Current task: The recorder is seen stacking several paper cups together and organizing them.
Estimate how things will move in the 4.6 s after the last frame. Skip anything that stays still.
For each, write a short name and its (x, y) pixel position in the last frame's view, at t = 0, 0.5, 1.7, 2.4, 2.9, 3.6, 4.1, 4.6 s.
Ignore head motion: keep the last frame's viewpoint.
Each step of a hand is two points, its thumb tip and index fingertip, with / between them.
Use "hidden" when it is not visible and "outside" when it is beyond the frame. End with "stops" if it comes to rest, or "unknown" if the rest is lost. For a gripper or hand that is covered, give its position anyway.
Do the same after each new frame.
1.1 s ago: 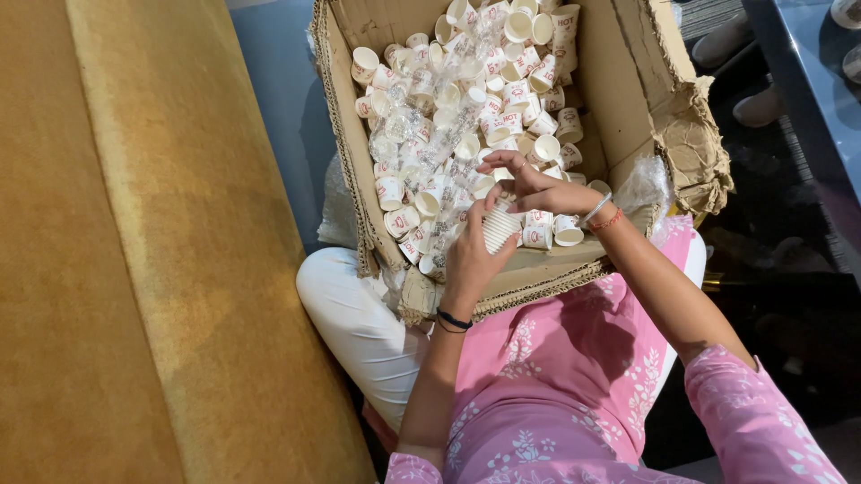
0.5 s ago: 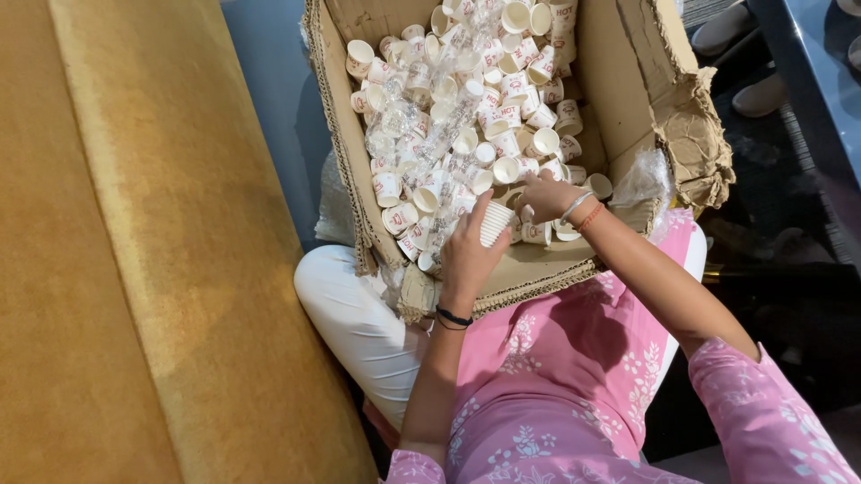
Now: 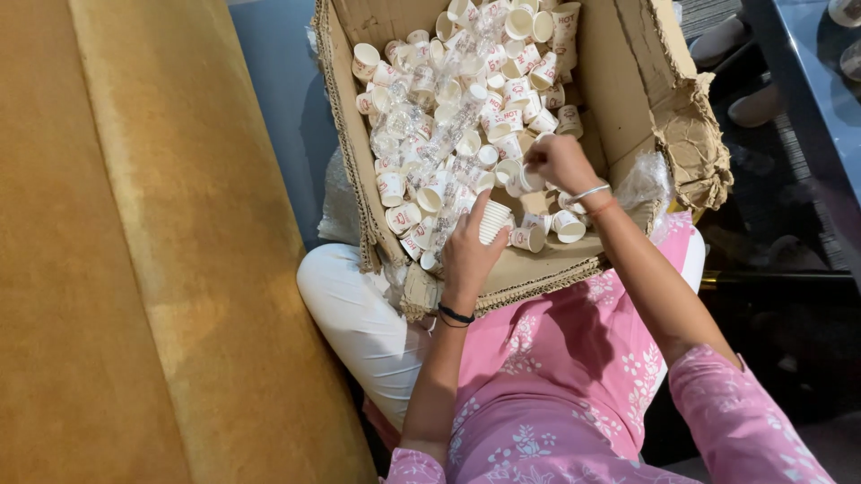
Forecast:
stack of white paper cups: (492, 222) (499, 216) (596, 184) (623, 174) (638, 238) (599, 285) (553, 296) (557, 300)
clear plastic sleeve: hidden hidden (457, 115) (485, 178) (544, 194) (520, 219) (503, 213) (504, 222)
left hand: (505, 229)/(485, 187) (511, 232)/(492, 185) (479, 131)/(466, 130) (491, 154)/(499, 148) (528, 206)/(523, 195) (507, 200)/(490, 208) (521, 233)/(496, 235) (486, 240)/(498, 217)
right hand: (531, 170)/(530, 166) (522, 167)/(514, 163) (618, 188)/(590, 161) (644, 189)/(629, 154) (668, 258)/(655, 212) (621, 299)/(608, 259) (569, 317)/(564, 273) (575, 329)/(567, 280)

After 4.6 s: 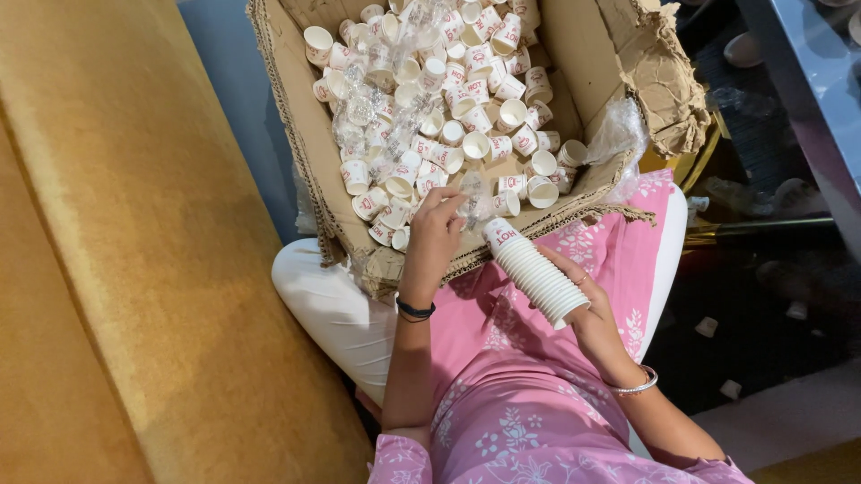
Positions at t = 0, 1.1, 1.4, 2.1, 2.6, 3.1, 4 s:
stack of white paper cups: (535, 273) (529, 276) (527, 269) (528, 247) (503, 234) (482, 225) (427, 207)
clear plastic sleeve: (475, 199) (480, 197) (493, 175) (467, 142) (457, 162) (435, 186) (400, 187)
left hand: (459, 220)/(468, 194) (469, 216)/(466, 213) (478, 218)/(474, 222) (498, 251)/(496, 252) (484, 244)/(478, 243) (470, 237)/(471, 238) (400, 209)/(401, 209)
right hand: (556, 300)/(544, 252) (556, 300)/(538, 256) (553, 300)/(535, 248) (524, 275)/(538, 214) (520, 257)/(521, 222) (495, 232)/(507, 166) (490, 160)/(496, 164)

